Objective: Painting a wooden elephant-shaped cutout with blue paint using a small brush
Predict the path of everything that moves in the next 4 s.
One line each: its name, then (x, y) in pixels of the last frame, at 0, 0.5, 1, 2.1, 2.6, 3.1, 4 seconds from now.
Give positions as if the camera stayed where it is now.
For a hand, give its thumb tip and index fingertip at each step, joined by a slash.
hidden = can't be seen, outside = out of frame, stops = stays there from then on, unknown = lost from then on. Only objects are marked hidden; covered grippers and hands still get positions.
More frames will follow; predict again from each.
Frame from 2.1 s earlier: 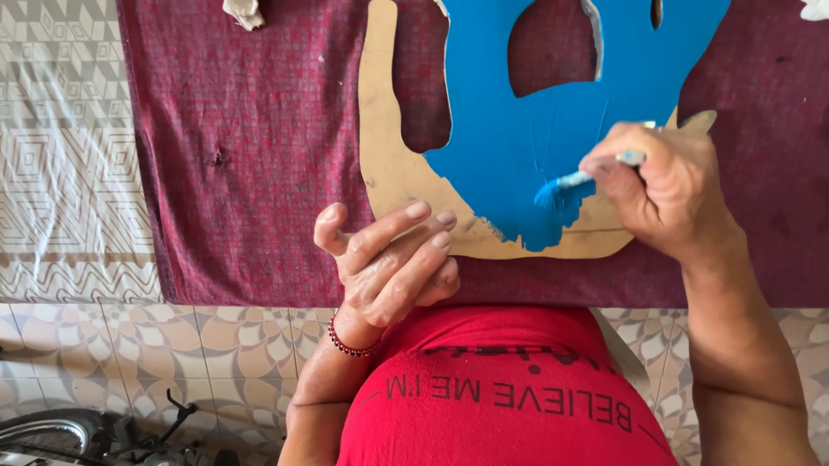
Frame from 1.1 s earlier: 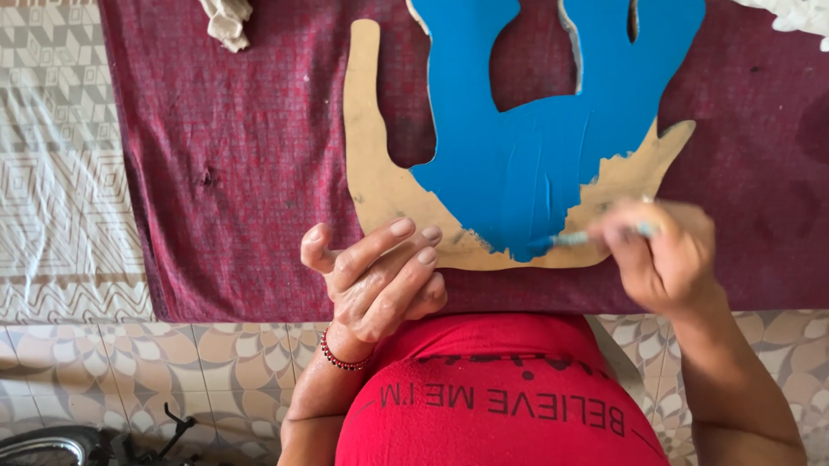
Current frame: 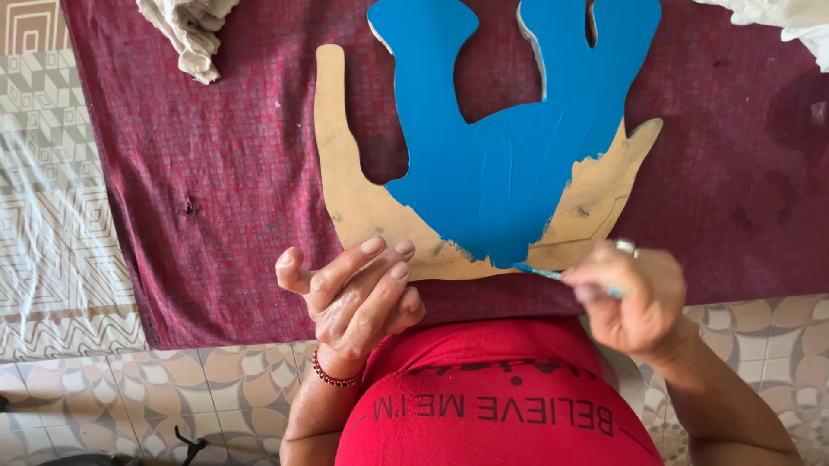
small paintbrush: (570, 278) (623, 163) (611, 117) (663, 128) (622, 176) (627, 208) (619, 257)
right hand: (579, 283)/(573, 264) (632, 141)/(641, 145) (595, 126)/(609, 121) (671, 122)/(679, 120) (609, 189)/(616, 192) (612, 236)/(623, 216) (615, 282)/(623, 264)

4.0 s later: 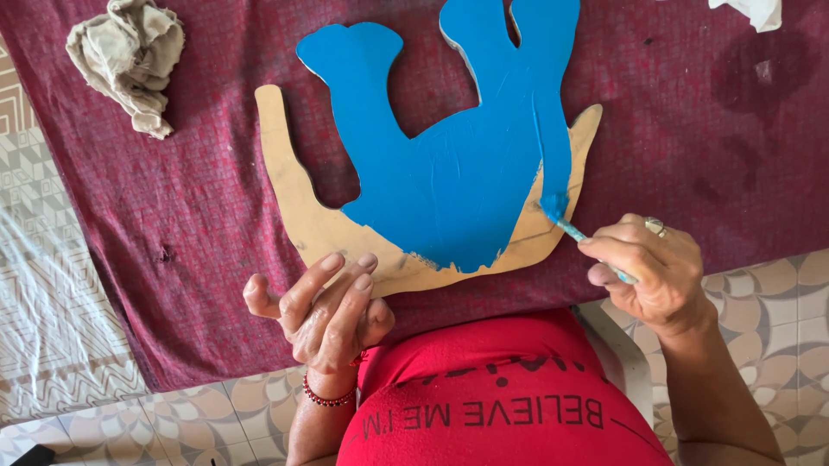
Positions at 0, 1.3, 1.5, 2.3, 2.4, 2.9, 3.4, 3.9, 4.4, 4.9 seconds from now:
small paintbrush: (584, 239) (629, 132) (637, 118) (614, 141) (608, 148) (612, 148) (633, 155) (606, 165) (591, 195) (646, 154)
right hand: (583, 265)/(589, 246) (646, 106)/(649, 120) (651, 90)/(654, 106) (602, 157)/(613, 142) (597, 163)/(608, 153) (606, 154)/(615, 151) (655, 151)/(650, 145) (614, 163)/(614, 158) (598, 190)/(599, 188) (685, 145)/(673, 144)

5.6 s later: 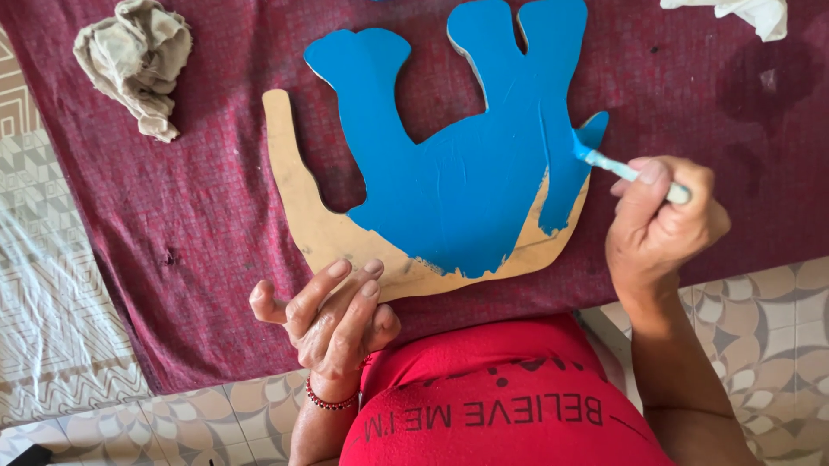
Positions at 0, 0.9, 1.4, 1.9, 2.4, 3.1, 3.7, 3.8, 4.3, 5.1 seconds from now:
small paintbrush: (628, 172) (573, 152) (561, 238) (543, 278) (556, 257) (603, 212) (630, 160) (608, 183) (593, 237) (584, 278)
right hand: (659, 158)/(652, 160) (569, 171)/(574, 158) (553, 259)/(559, 245) (538, 299)/(544, 287) (574, 241)/(566, 247) (618, 195)/(623, 201) (631, 186)/(633, 166) (597, 207)/(604, 189) (583, 270)/(592, 244) (592, 281)/(583, 280)

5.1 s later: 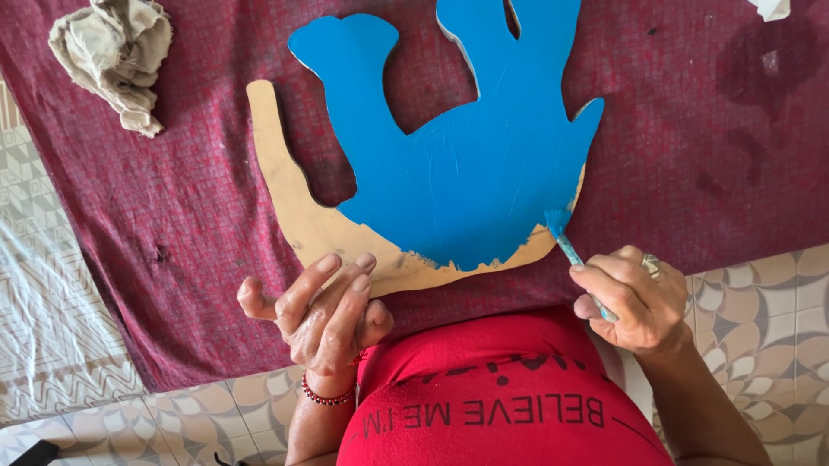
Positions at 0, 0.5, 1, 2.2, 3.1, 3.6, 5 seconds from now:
small paintbrush: (578, 264) (584, 252) (583, 232) (591, 126) (577, 90) (424, 252) outside
left hand: (370, 297)/(367, 281) (370, 295)/(367, 283) (374, 295)/(368, 281) (376, 324)/(369, 291) (348, 318)/(351, 305) (358, 309)/(359, 299) outside
right hand: (585, 267)/(577, 266) (607, 240)/(594, 242) (592, 222)/(598, 227) (607, 127)/(600, 117) (575, 82)/(584, 77) (429, 251)/(426, 244) (435, 38)/outside

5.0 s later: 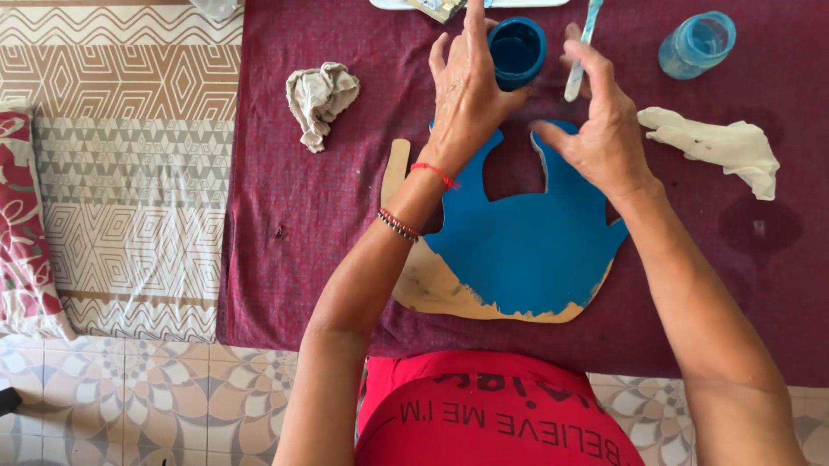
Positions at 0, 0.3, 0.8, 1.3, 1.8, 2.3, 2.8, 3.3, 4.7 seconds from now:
small paintbrush: (586, 39) (620, 61) (699, 234) (675, 253) (666, 224) (554, 128) (580, 113) (426, 191) (476, 165)
wooden elephant cutout: (508, 227) (508, 227) (508, 227) (514, 207) (515, 154) (524, 138) stops
open jar of dark blue paint: (514, 53) (544, 108) (586, 257) (570, 257) (556, 240) (470, 180) (414, 167) (412, 187) (423, 186)
left hand: (528, 77)/outside (552, 151)/(496, 26) (544, 318)/(507, 196) (501, 302)/(474, 279) (503, 243)/(470, 210) (490, 203)/(441, 146) (445, 185)/(349, 137) (435, 193)/(351, 162) (446, 199)/(368, 160)
right hand: (536, 134)/(568, 51) (514, 150)/(604, 66) (545, 276)/(663, 247) (532, 261)/(635, 260) (524, 240)/(624, 235) (441, 209)/(523, 144) (547, 170)/(563, 143) (427, 202)/(426, 186) (498, 149)/(494, 153)

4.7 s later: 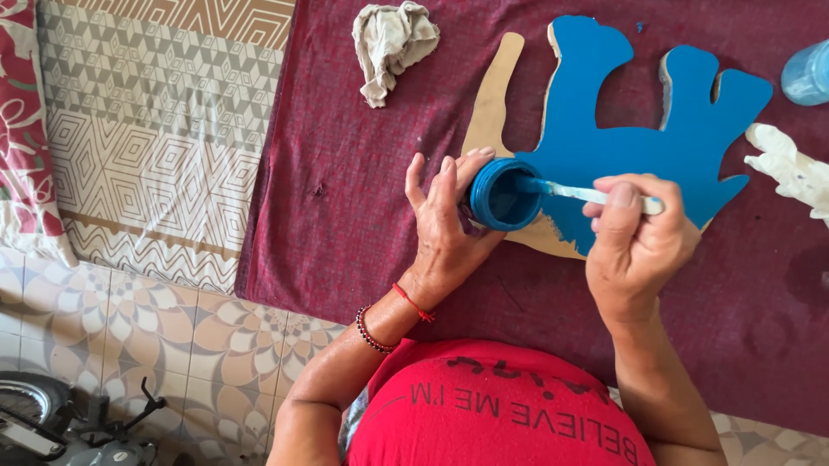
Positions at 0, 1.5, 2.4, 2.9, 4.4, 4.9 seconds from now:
small paintbrush: (589, 195) (581, 187) (518, 200) (501, 149) (502, 94) (495, 95)
open jar of dark blue paint: (504, 194) (423, 164) (427, 174) stops
left hand: (516, 210)/(464, 158) (451, 185)/(357, 138) (475, 244)/(488, 225) (465, 259)/(490, 248) (465, 230)/(479, 210) (463, 233)/(476, 211)
right hand: (626, 186)/(615, 187) (587, 193)/(601, 187) (520, 207)/(520, 202) (501, 156)/(501, 150) (502, 107)/(504, 91) (491, 106)/(493, 92)

